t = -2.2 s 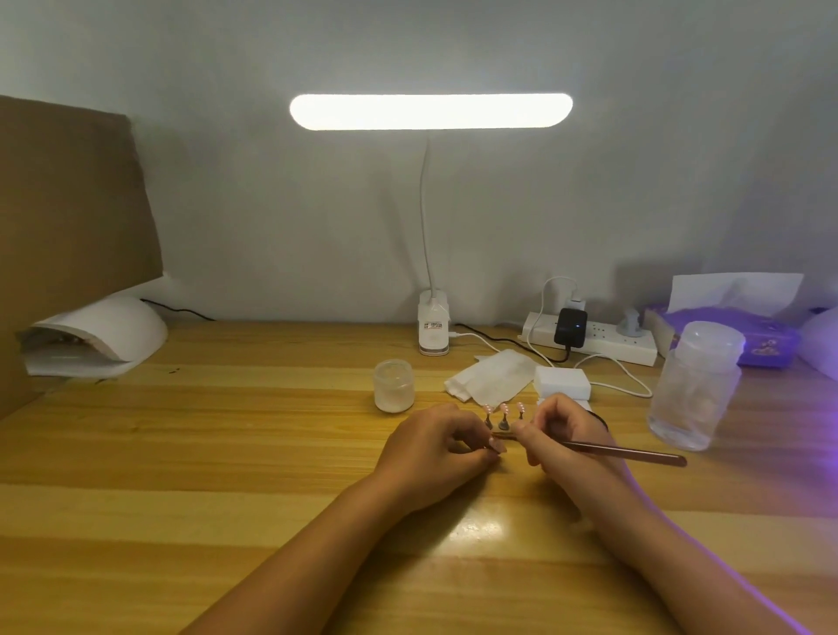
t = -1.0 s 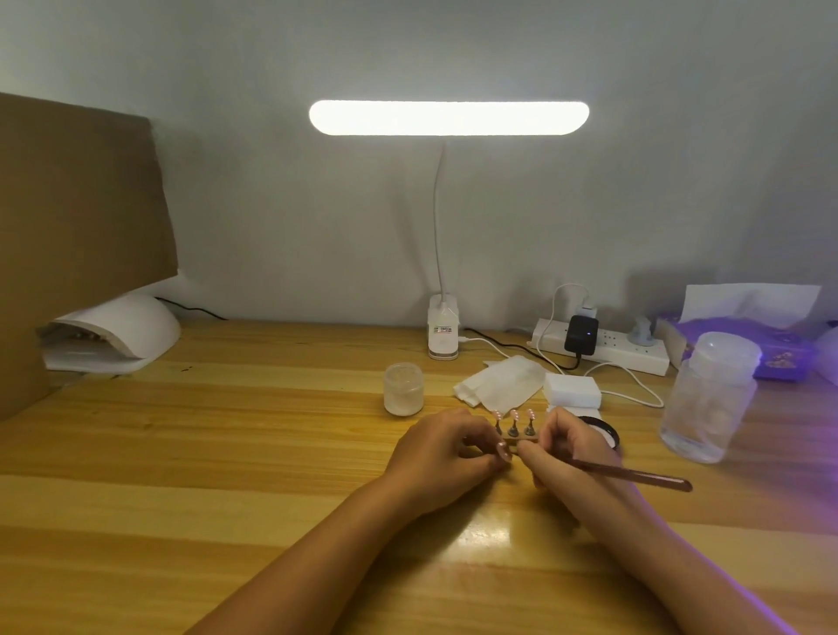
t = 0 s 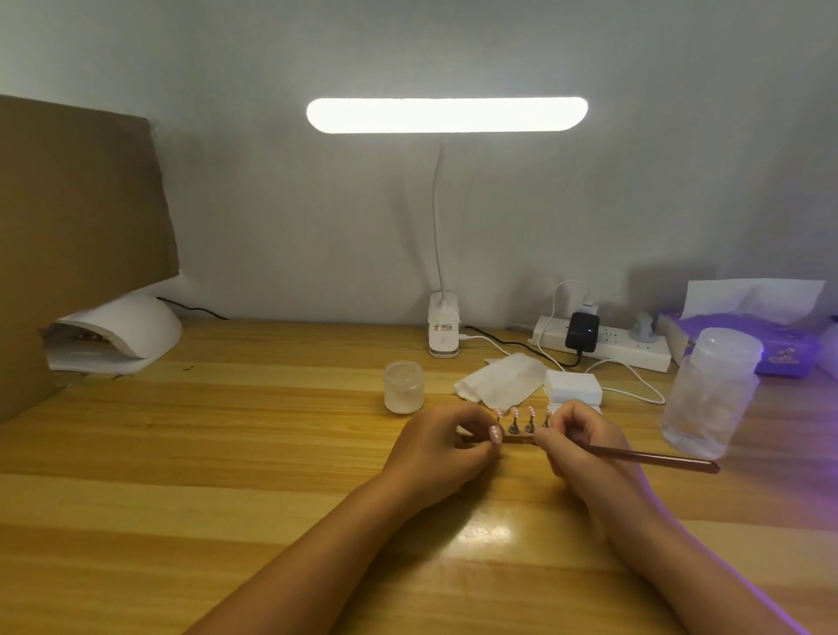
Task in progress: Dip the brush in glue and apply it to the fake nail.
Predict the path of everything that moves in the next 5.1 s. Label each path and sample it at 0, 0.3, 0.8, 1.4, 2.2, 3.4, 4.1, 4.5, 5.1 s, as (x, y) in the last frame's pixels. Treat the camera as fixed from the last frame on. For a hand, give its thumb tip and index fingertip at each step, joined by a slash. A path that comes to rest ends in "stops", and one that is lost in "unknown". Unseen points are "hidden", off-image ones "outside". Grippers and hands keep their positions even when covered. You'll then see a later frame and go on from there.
rose-gold nail brush: (622, 454) (624, 456) (624, 455) (619, 442) (621, 437) (610, 431) (610, 430) (607, 436) (594, 450)
wooden nail stand holder: (516, 439) (516, 439) (512, 438) (500, 438) (502, 439) (494, 419) (505, 427) stops
pink fake nail on metal stand: (495, 435) (466, 415) (477, 422) (465, 421) hidden (463, 401) stops
pink fake nail on metal stand: (499, 418) (499, 418) (496, 424) (483, 424) (480, 421) (510, 449) (506, 442) stops
pink fake nail on metal stand: (515, 422) (515, 422) (513, 422) (500, 422) (498, 422) (498, 409) stops
left hand: (501, 440)/(505, 433) (473, 412)/(473, 412) (481, 428)/(478, 427) (479, 431)/(480, 408) (486, 419)/(487, 410) (513, 457)/(513, 445) (511, 450)/(513, 445) (498, 452)/(507, 447) (501, 451)/(506, 448)
right hand: (528, 429)/(542, 441) (532, 420)/(541, 436) (534, 402)/(538, 421) (553, 416)/(542, 416) (556, 422)/(543, 424) (580, 388)/(529, 409) (548, 404)/(539, 404) (532, 416)/(544, 436) (518, 433)/(532, 441)

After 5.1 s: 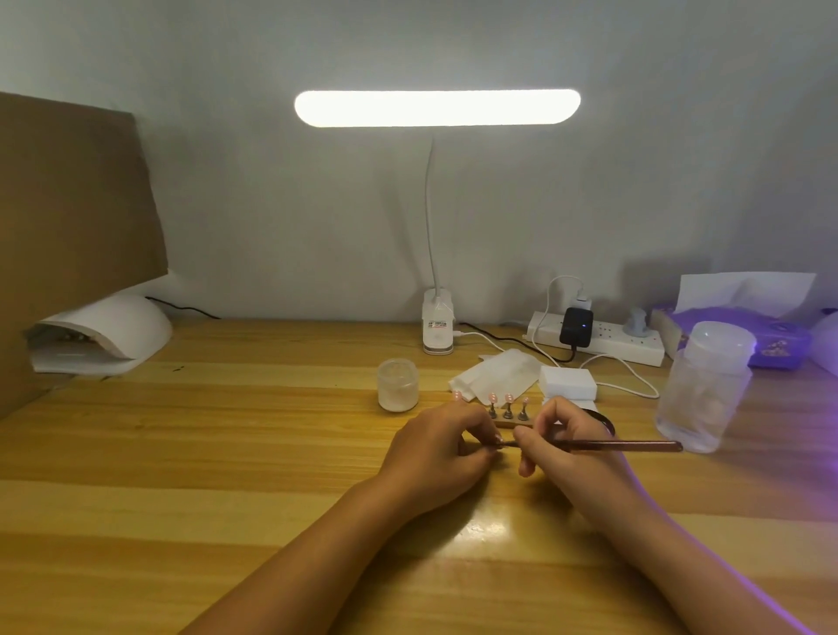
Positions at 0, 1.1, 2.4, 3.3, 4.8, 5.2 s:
rose-gold nail brush: (589, 445) (601, 448) (593, 449) (587, 454) (606, 453) (602, 456)
pink fake nail on metal stand: (496, 443) (495, 437) (497, 437) (499, 441) (480, 428) (478, 430)
left hand: (496, 448)/(501, 445) (493, 442)/(504, 440) (500, 444)/(504, 443) (503, 446)/(505, 443) (488, 434)/(489, 417) (496, 435)/(483, 414)
right hand: (513, 429)/(528, 437) (522, 425)/(534, 430) (518, 418)/(518, 418) (513, 444)/(527, 440) (525, 421)/(534, 432) (519, 413)/(528, 419)

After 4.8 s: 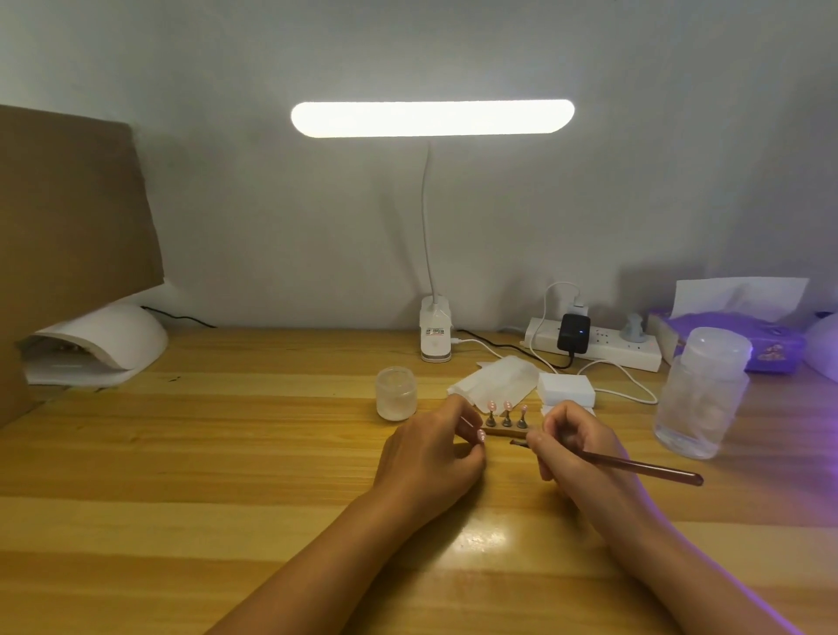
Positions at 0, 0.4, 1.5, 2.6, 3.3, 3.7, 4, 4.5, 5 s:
rose-gold nail brush: (606, 461) (602, 464) (583, 473) (584, 460) (587, 459) (583, 461) (589, 463) (581, 464) (581, 466)
left hand: (487, 442)/(488, 425) (496, 444)/(483, 422) (499, 450)/(491, 441) stops
right hand: (524, 430)/(533, 440) (518, 421)/(527, 427) (505, 435)/(514, 433) (515, 438)/(515, 428) (518, 438)/(517, 441) (515, 442)/(515, 440) (519, 441)/(517, 440) (508, 444)/(508, 442) (511, 445)/(508, 445)

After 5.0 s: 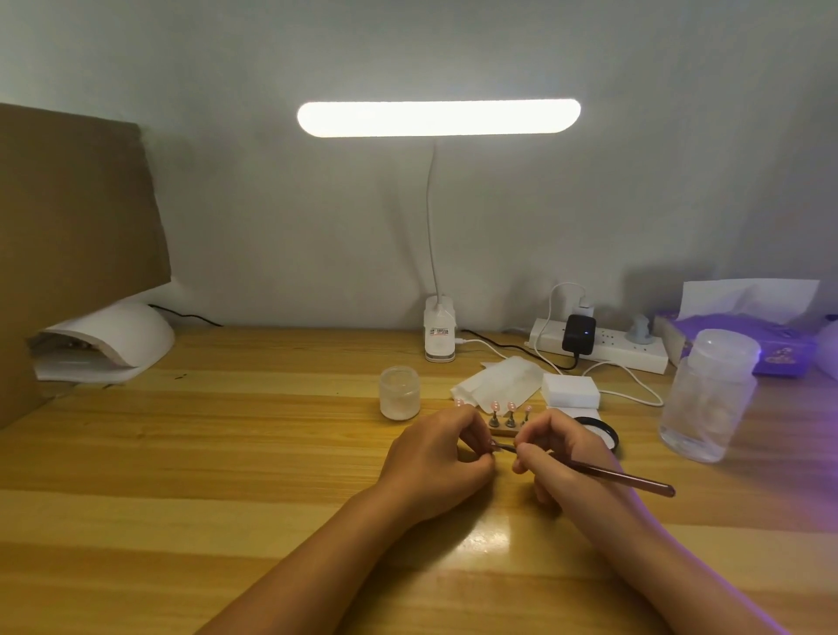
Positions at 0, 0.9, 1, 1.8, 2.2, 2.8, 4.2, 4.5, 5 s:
rose-gold nail brush: (585, 467) (584, 468) (587, 467) (583, 467) (604, 466) (558, 471) stops
wooden nail stand holder: (500, 432) (500, 432) (500, 432) (500, 432) (500, 432) (502, 429) (496, 441) (500, 445) (504, 449)
pink fake nail on metal stand: (494, 446) (493, 446) (493, 446) (494, 446) (497, 445) (507, 452) (480, 436) (488, 445) (496, 449)
pink fake nail on metal stand: (494, 416) (494, 416) (494, 416) (494, 416) (494, 416) (494, 416) (508, 444) stops
left hand: (498, 457)/(495, 448) (496, 454)/(495, 443) (498, 454)/(495, 446) (498, 452)/(496, 443) (499, 454)/(497, 445) (502, 460)/(508, 451) (487, 445)/(487, 422) (496, 455)/(494, 427) (503, 463)/(503, 438)
right hand: (514, 445)/(512, 445) (513, 447)/(514, 446) (518, 452)/(519, 451) (512, 447)/(511, 444) (531, 416)/(524, 414) (499, 461)/(507, 428) (494, 457)/(508, 411) (499, 455)/(511, 415) (502, 458)/(513, 417)

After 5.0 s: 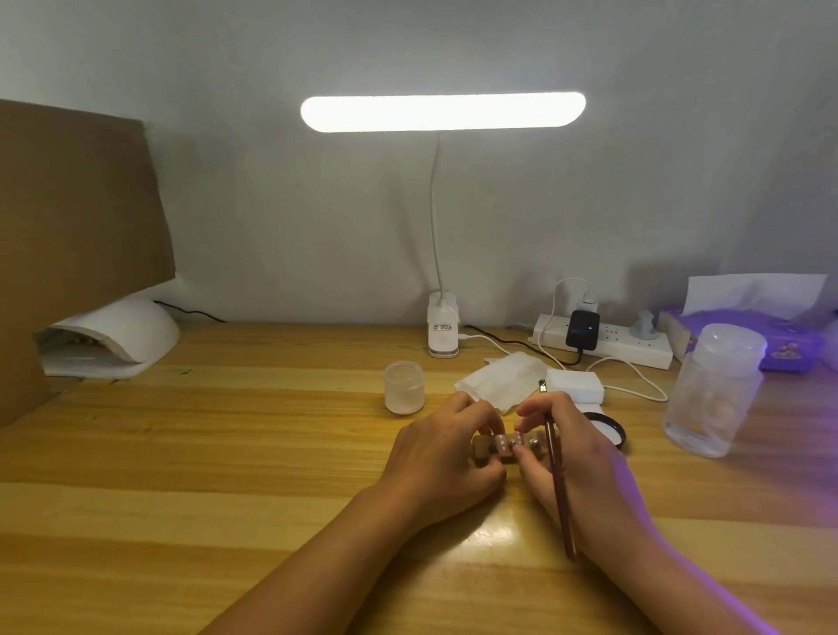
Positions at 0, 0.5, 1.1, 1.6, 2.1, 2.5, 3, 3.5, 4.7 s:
rose-gold nail brush: (557, 469) (559, 461) (558, 467) (553, 468) (574, 468) (553, 474) (554, 471) (554, 465) (529, 470)
wooden nail stand holder: (508, 444) (514, 439) (510, 438) (503, 427) (518, 429) (507, 427) stops
pink fake nail on metal stand: (500, 444) (497, 439) (497, 428) (489, 417) (488, 415) stops
small frosted glue jar: (403, 388) (403, 388) (403, 388) (403, 388) (403, 388) (403, 388) (403, 388) (403, 388) (443, 393)
left hand: (507, 458)/(506, 433) (502, 452)/(497, 427) (494, 440)/(486, 421) (480, 419)/(468, 397) (521, 455)/(516, 430) (517, 462)/(503, 451) (515, 452)/(510, 446) (515, 441)/(508, 435) (469, 407)/(423, 362)
right hand: (506, 452)/(517, 412) (519, 452)/(524, 404) (526, 446)/(528, 410) (522, 452)/(519, 413) (516, 445)/(526, 414) (499, 456)/(508, 420) (512, 440)/(516, 421) (516, 430)/(515, 415) (497, 449)/(498, 429)

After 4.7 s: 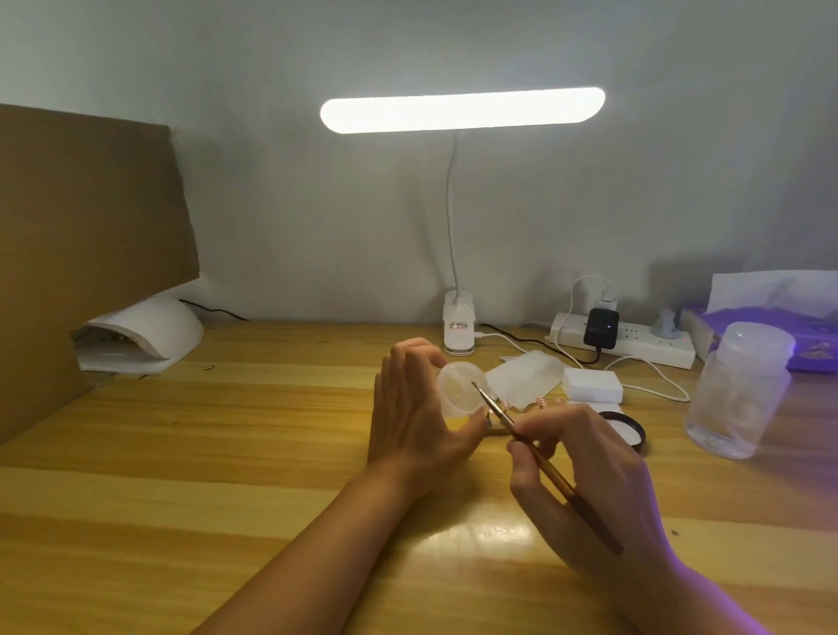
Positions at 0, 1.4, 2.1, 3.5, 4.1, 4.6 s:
rose-gold nail brush: (546, 467) (630, 444) (640, 435) (637, 438) (618, 454) (619, 458)
small frosted glue jar: (460, 390) (422, 388) stops
left hand: (486, 404)/(440, 360) (442, 390)/(398, 348) (533, 442)/(525, 431) (523, 437)/(523, 432) (525, 446)/(525, 441) (524, 451)/(526, 444)
right hand: (514, 446)/(516, 426) (570, 396)/(553, 403) (561, 396)/(548, 410) (565, 404)/(570, 422) (536, 423)/(549, 440) (539, 435)/(550, 445)

